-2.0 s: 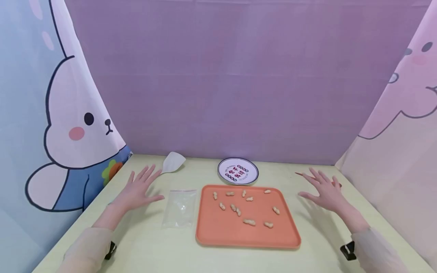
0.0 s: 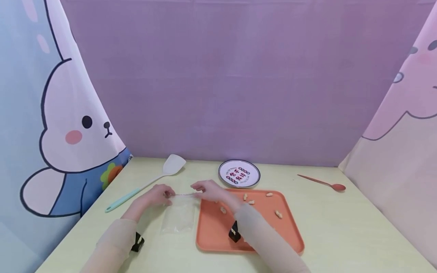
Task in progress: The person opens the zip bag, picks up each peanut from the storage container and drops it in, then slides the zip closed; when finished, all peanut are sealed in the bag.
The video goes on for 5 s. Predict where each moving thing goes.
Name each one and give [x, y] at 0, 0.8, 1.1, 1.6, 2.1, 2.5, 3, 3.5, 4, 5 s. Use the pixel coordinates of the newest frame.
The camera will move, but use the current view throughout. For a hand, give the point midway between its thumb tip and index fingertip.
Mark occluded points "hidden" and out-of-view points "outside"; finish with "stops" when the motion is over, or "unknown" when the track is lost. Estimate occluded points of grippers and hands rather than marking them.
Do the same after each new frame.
clear plastic zip bag: [180, 213] [177, 214] [177, 210] [174, 203] [177, 201] [179, 202] [180, 202] [182, 202] [186, 197] [188, 194]
left hand: [171, 201] [170, 200] [172, 194] [179, 182] [188, 184] [189, 188] [190, 187] [188, 187] stops
right hand: [191, 191] [189, 195] [190, 194] [191, 191] [191, 190] [193, 189] [193, 192] [193, 189] [198, 184] [199, 182]

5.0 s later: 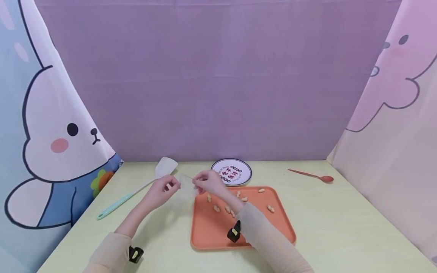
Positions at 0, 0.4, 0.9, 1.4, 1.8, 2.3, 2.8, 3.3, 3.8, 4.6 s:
right hand: [191, 183] [188, 182] [189, 183] [189, 184] [187, 185] [186, 186] [204, 182] [244, 183] [262, 198] [269, 212]

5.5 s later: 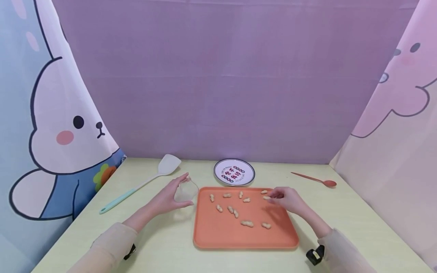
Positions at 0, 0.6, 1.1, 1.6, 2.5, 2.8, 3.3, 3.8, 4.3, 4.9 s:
peanut in shell: [267, 198] [241, 188] [220, 186] [197, 187] hidden hidden hidden hidden hidden hidden
right hand: [266, 199] [241, 190] [217, 186] [197, 186] [198, 184] [215, 180] [250, 181] [263, 187] [264, 194] [263, 199]

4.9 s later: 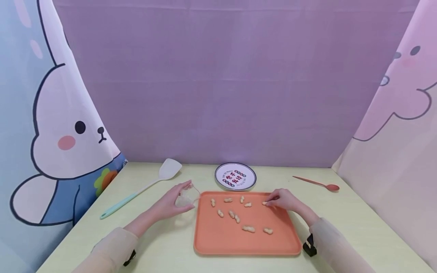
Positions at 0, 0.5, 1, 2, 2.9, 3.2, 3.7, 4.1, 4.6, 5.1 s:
peanut in shell: [266, 203] [268, 201] [257, 192] [207, 190] [196, 194] hidden hidden hidden hidden hidden
right hand: [265, 204] [267, 202] [257, 193] [208, 191] [196, 194] [204, 193] [228, 200] [241, 212] [250, 226] [247, 230]

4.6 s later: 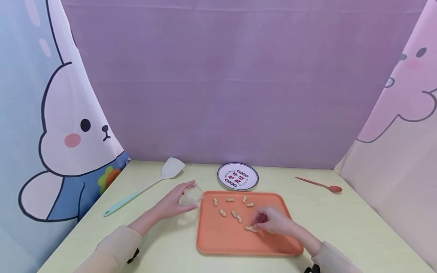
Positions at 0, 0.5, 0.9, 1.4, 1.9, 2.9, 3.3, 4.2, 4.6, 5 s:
long peanut in shell: [251, 229] [249, 229] [249, 231] [249, 225] [240, 206] [200, 193] [196, 198] hidden hidden hidden
right hand: [252, 226] [249, 230] [251, 231] [250, 225] [241, 208] [201, 194] [200, 194] [224, 198] [245, 204] [261, 216]

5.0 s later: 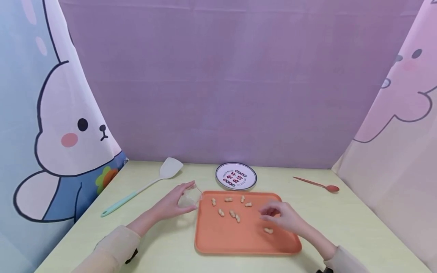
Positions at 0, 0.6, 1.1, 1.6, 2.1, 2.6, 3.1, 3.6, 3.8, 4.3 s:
peanut in shell: [268, 231] [268, 231] [268, 230] [268, 229] [266, 227] [256, 214] [233, 200] [210, 193] [201, 193] [197, 194]
right hand: [259, 216] [266, 229] [268, 231] [267, 230] [266, 229] [254, 216] [231, 203] [209, 195] [202, 194] [198, 193]

